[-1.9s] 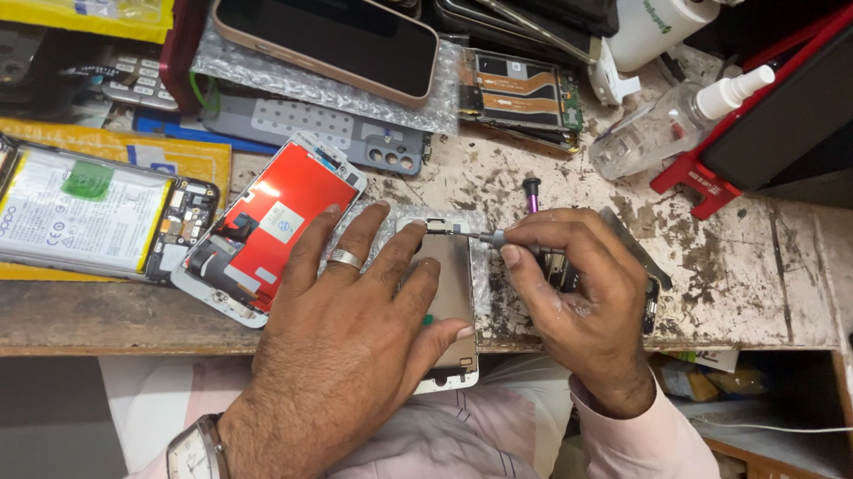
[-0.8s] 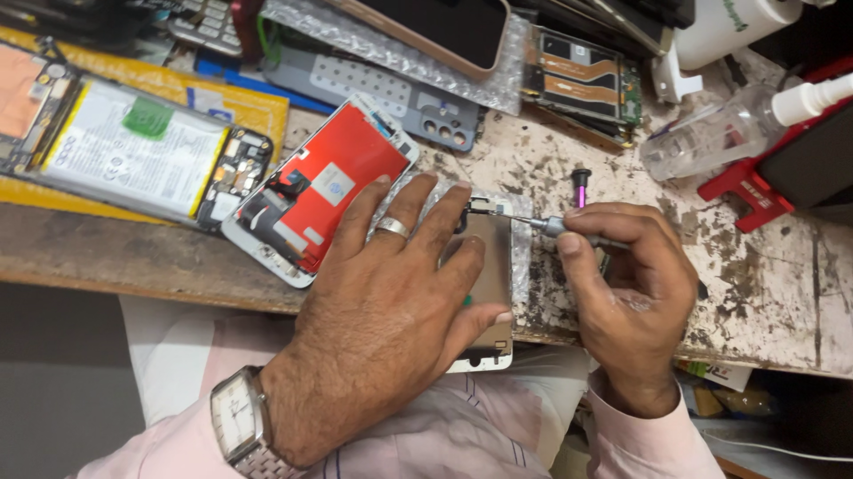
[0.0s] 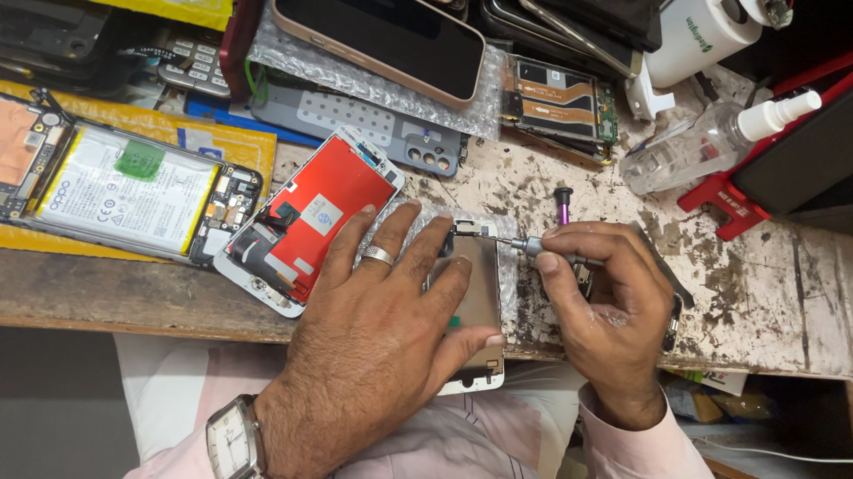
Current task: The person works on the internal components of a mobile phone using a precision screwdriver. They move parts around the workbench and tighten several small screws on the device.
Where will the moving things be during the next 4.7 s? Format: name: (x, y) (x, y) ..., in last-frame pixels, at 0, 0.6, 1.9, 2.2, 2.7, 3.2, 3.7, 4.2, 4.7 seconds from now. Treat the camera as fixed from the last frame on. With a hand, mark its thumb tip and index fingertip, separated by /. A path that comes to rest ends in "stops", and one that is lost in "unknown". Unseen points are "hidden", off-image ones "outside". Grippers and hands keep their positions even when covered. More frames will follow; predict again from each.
grey precision screwdriver: (545, 247) (593, 294) (619, 303) (621, 299) (631, 292) (490, 221) (469, 212) (451, 214) (452, 209)
left hand: (495, 342)/(453, 266) (556, 363)/(514, 268) (554, 356)/(520, 263) (535, 372)/(525, 292) (504, 369)/(473, 288) (470, 364)/(433, 281) (462, 363)/(425, 281) stops
right hand: (548, 255)/(555, 243) (591, 305)/(601, 295) (614, 313)/(630, 304) (618, 309)/(636, 300) (640, 292)/(649, 291) (498, 231)/(500, 214) (465, 222)/(486, 197) (463, 234)/(460, 199) (463, 224)/(457, 170)

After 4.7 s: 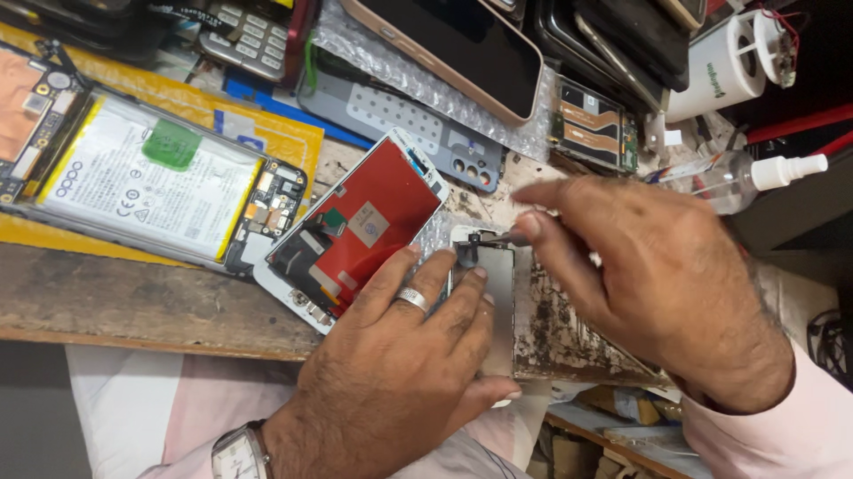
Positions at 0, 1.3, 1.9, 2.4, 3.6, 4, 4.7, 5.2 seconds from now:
grey precision screwdriver: (517, 237) (550, 246) (658, 327) (661, 345) (648, 294) (599, 246) (562, 238) (548, 234)
left hand: (514, 399)/(475, 308) (522, 401)/(482, 305) (561, 329)/(571, 309) (560, 330)/(573, 311) (541, 404)/(504, 325) (510, 396)/(480, 328) (519, 360)/(491, 299) (512, 364)/(492, 295)
right hand: (528, 254)/(526, 196) (539, 267)/(543, 241) (645, 341)/(655, 317) (647, 353)/(659, 334) (635, 303)/(656, 283) (598, 264)/(607, 243) (567, 267)/(568, 241) (556, 261)/(561, 227)

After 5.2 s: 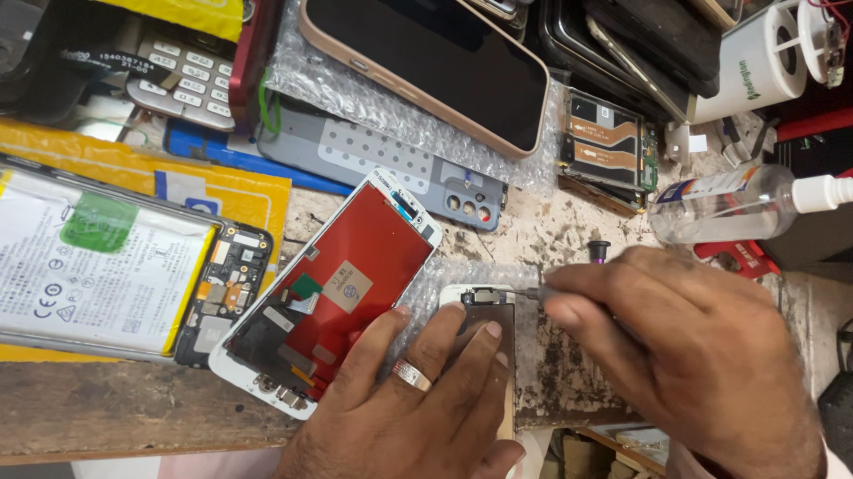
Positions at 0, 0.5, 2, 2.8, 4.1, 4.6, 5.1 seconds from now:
grey precision screwdriver: (549, 293) (550, 287) (600, 312) (546, 315) (512, 310) (524, 296) (551, 303)
left hand: (512, 449)/(488, 365) (512, 453)/(491, 367) (523, 471)/(492, 372) outside/(478, 372) (511, 477)/(468, 376) outside/(475, 374) outside/(476, 378)
right hand: (559, 326)/(563, 285) (559, 322)/(551, 271) (598, 335)/(614, 317) (537, 336)/(552, 313) (531, 335)/(523, 285) (516, 325)/(518, 296) (543, 321)/(547, 295)

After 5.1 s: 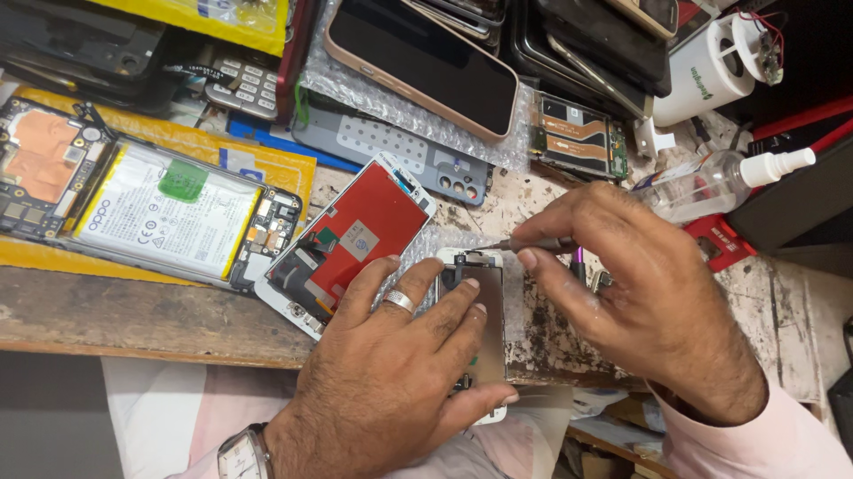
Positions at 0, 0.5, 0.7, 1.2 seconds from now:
grey precision screwdriver: (530, 245) (603, 273) (615, 308) (642, 332)
left hand: (507, 402)/(472, 316) (510, 353)/(500, 322) (528, 333)/(537, 313) (534, 331)/(537, 323)
right hand: (525, 260)/(527, 239) (599, 289)/(603, 270) (608, 318)/(613, 298) (635, 340)/(639, 321)

